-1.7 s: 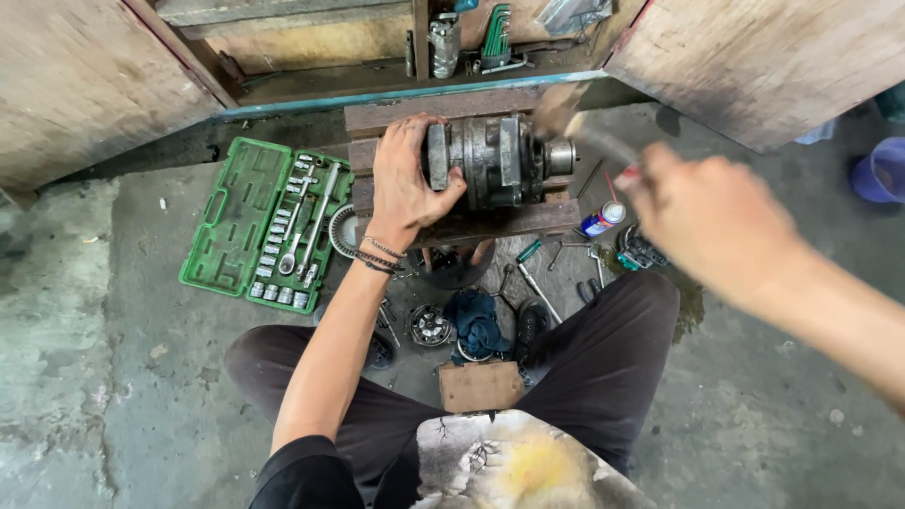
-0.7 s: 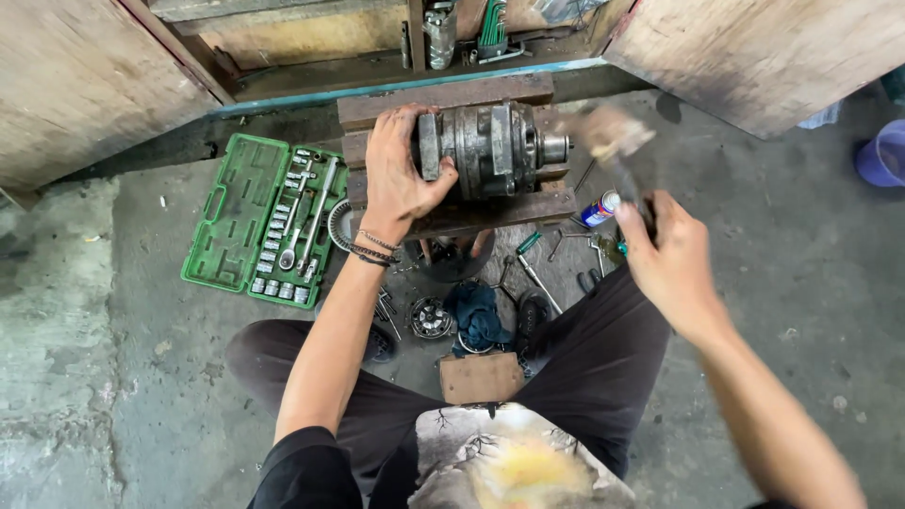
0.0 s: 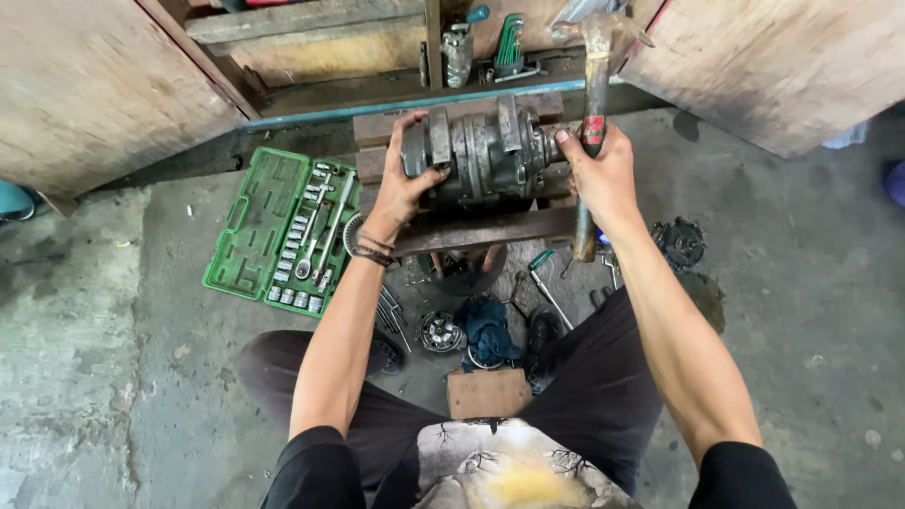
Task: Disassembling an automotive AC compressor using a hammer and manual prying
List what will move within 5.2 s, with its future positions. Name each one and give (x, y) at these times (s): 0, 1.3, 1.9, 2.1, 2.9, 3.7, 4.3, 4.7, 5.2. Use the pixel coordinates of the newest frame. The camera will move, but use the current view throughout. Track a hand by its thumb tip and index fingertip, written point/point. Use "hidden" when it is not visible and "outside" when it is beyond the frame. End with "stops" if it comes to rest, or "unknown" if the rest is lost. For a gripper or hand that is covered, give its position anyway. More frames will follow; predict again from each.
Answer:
grey metal AC compressor: (477, 156) (466, 147) (469, 151) (470, 153) (453, 162) (450, 162) (443, 162) (456, 160) (460, 161)
claw hammer: (594, 130) (584, 132) (581, 138) (579, 132) (555, 159) (553, 166) (581, 218) (589, 212) (571, 218)
left hand: (450, 173)/(426, 115) (427, 168)/(408, 109) (408, 104)/(423, 128) (406, 116)/(404, 126) (417, 131)/(395, 99) (429, 152)/(401, 89) (403, 144)/(380, 115) (423, 140)/(396, 114) (434, 138)/(397, 116)
right hand: (564, 135)/(577, 145) (542, 124)/(560, 134) (542, 115)/(554, 138) (543, 121)/(555, 131) (519, 161)/(533, 174) (516, 168)/(530, 183) (550, 241)/(561, 244) (559, 232)/(564, 230) (538, 239)/(552, 231)

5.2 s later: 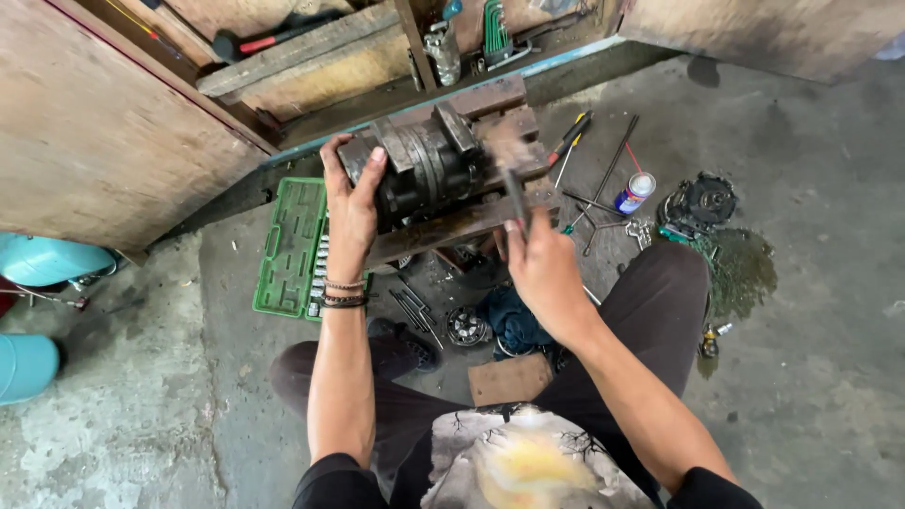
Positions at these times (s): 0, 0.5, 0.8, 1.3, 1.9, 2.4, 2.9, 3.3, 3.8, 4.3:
grey metal AC compressor: (417, 164) (419, 161) (417, 167) (404, 163) (397, 175) (397, 174) (399, 174) (406, 171) (410, 173) (415, 167)
claw hammer: (518, 205) (538, 185) (537, 192) (556, 165) (529, 177) (538, 206) (538, 206) (538, 206) (538, 206) (544, 172)
left hand: (382, 147)/(352, 132) (386, 144)/(352, 129) (382, 144)/(353, 131) (358, 153)/(337, 138) (331, 173)/(332, 145) (337, 173)/(337, 144) (336, 173)/(337, 147) (349, 169)/(342, 149) (351, 162)/(347, 146) (347, 147)/(352, 138)
right hand: (505, 228)/(521, 218) (523, 207)/(531, 210) (527, 212)/(534, 215) (540, 170)/(549, 180) (517, 191)/(539, 167) (472, 225)/(428, 109) (454, 215)/(436, 127) (457, 202)/(432, 116) (468, 200)/(446, 116) (545, 188)/(558, 156)

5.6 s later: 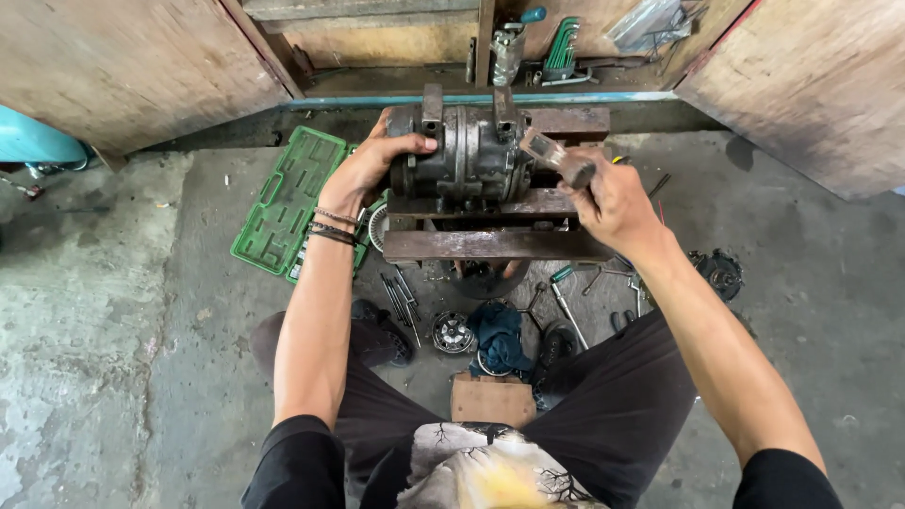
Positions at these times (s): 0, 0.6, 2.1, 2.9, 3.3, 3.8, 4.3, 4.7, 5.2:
claw hammer: (583, 177) (584, 167) (637, 157) (577, 160) (579, 162) (588, 151) (588, 142) (589, 135) (571, 140)
left hand: (431, 144)/(414, 114) (428, 149)/(418, 118) (412, 153)/(402, 114) (425, 179)/(419, 108) (424, 172)/(419, 111) (418, 173)/(415, 112) stops
right hand: (558, 182)/(569, 160) (560, 165)/(557, 162) (627, 175)/(628, 175) (568, 112)/(553, 137) (557, 117)/(553, 149) (555, 125)/(570, 159) (556, 131)/(572, 153) (560, 127)/(590, 150) (551, 140)/(559, 155)

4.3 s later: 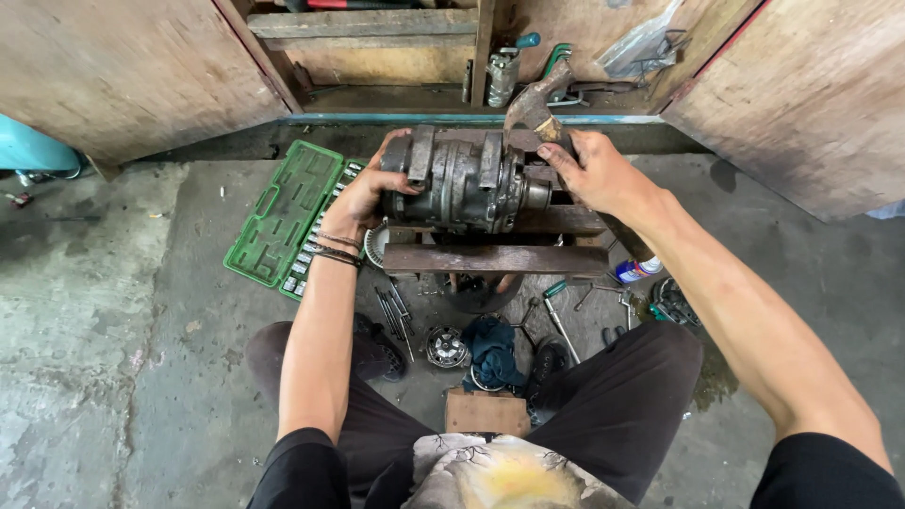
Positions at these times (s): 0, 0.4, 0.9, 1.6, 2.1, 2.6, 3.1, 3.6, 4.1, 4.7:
claw hammer: (577, 164) (581, 156) (565, 161) (563, 160) (580, 197) (574, 195) (575, 203) (577, 183) (603, 175) (596, 187)
left hand: (413, 190)/(410, 132) (413, 182)/(408, 127) (410, 187)/(407, 130) (414, 188)/(413, 131) (419, 175)/(414, 141) (418, 170)/(416, 144) (419, 166)/(416, 141) (418, 164)/(429, 166) (418, 159)/(432, 158) (429, 196)/(419, 131)
right hand: (545, 153)/(560, 173) (549, 149)/(577, 171) (541, 161)/(548, 175) (538, 181)/(546, 159) (549, 203)/(556, 198) (546, 198)/(561, 200) (547, 192)/(559, 194) (565, 196)/(553, 188) (552, 196)/(566, 161) (572, 151)/(578, 168)

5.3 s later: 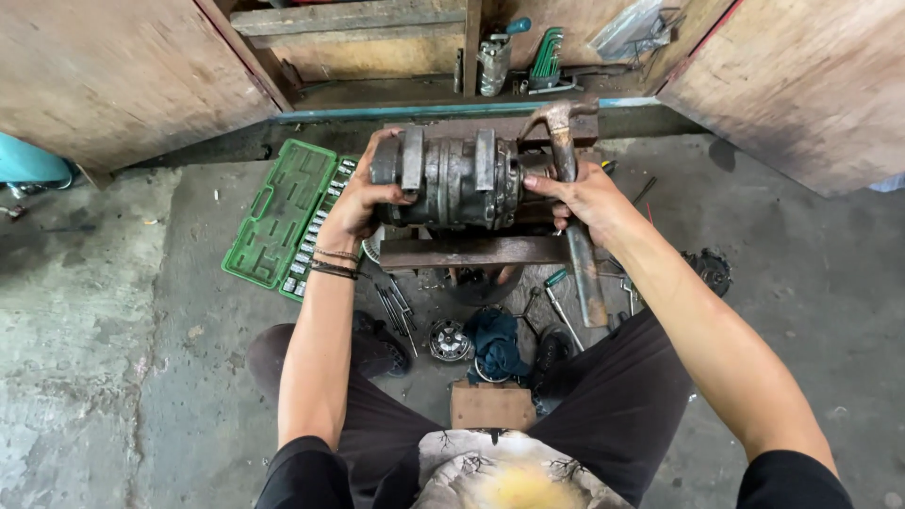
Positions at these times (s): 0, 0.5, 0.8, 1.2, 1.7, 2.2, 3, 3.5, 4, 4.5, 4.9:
grey metal AC compressor: (451, 181) (452, 187) (461, 190) (466, 195) (466, 211) (472, 207) (467, 203) stops
claw hammer: (573, 201) (583, 199) (587, 197) (594, 201) (592, 212) (586, 211) (583, 170) (574, 166) (574, 164) (584, 149) (573, 153)
left hand: (412, 201)/(398, 129) (416, 230)/(400, 143) (435, 240)/(407, 155) (441, 247)/(415, 165) (441, 261)/(422, 190) (439, 260)/(436, 191) (433, 255)/(422, 192) (433, 257)/(419, 193) (429, 256)/(420, 194) (423, 255)/(423, 190) (421, 254)/(422, 190)
right hand: (524, 180)/(552, 184) (533, 187)/(563, 176) (538, 191)/(569, 176) (542, 201)/(577, 185) (536, 223)/(571, 197) (537, 221)/(570, 201) (551, 179)/(575, 195) (549, 173)/(574, 192) (536, 178)/(566, 192) (556, 172)/(559, 152) (556, 173)/(550, 148)

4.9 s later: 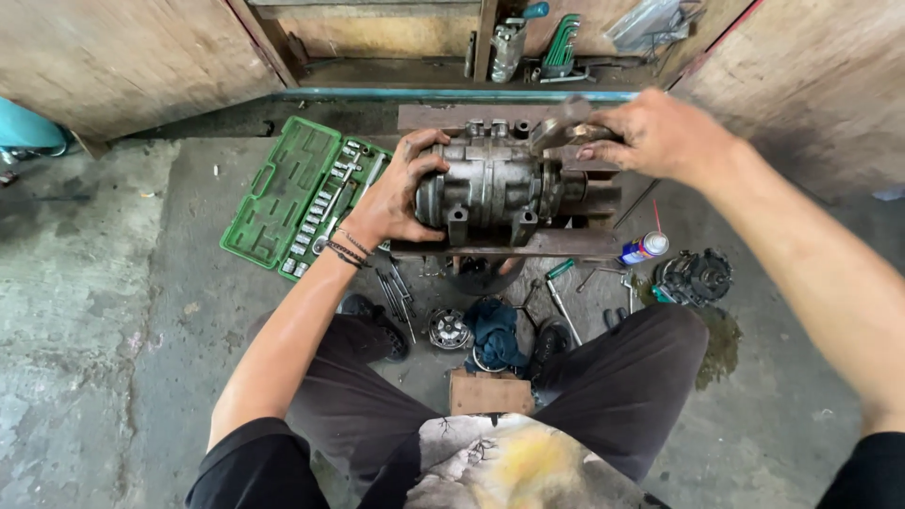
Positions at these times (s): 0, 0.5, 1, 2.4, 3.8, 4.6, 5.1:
grey metal AC compressor: (489, 184) (495, 182) (495, 171) stops
claw hammer: (605, 133) (622, 140) (620, 179) (575, 124) stops
left hand: (443, 233)/(448, 166) (446, 245)/(449, 149) (482, 227)/(432, 131) (474, 217)/(420, 130) (479, 200)/(421, 118) (488, 217)/(413, 139) (473, 213)/(432, 126)
right hand: (587, 153)/(580, 127) (599, 136)/(616, 142) (584, 166)/(605, 150) (550, 233)/(544, 141) (548, 208)/(552, 115) (538, 231)/(535, 137) (544, 224)/(540, 133)

